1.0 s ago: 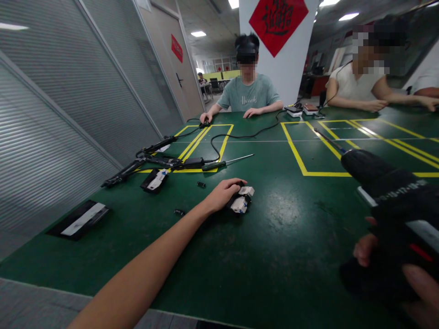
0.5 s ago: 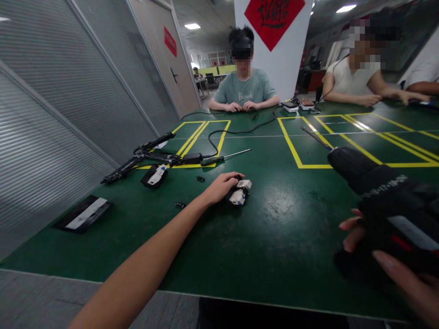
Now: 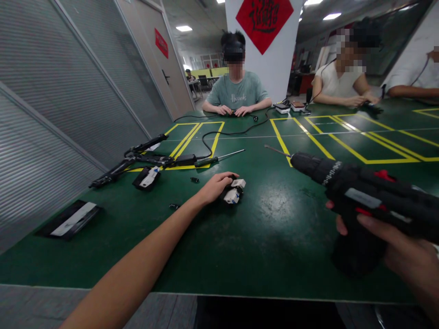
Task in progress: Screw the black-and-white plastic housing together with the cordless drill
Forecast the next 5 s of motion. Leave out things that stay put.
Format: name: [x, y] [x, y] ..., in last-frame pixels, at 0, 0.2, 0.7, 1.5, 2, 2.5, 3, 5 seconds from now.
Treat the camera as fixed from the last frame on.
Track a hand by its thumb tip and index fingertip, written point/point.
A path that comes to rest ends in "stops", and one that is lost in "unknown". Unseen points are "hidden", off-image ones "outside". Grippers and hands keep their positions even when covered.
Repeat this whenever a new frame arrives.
black cordless drill: [360, 201] [341, 185] [314, 190] [316, 198] stops
right hand: [357, 218]/[343, 194] [349, 187]/[322, 180] [318, 183]/[300, 197] [317, 197]/[303, 211] [318, 201]/[304, 215] [317, 202]/[303, 213] [318, 202]/[303, 213] [318, 202]/[303, 206]

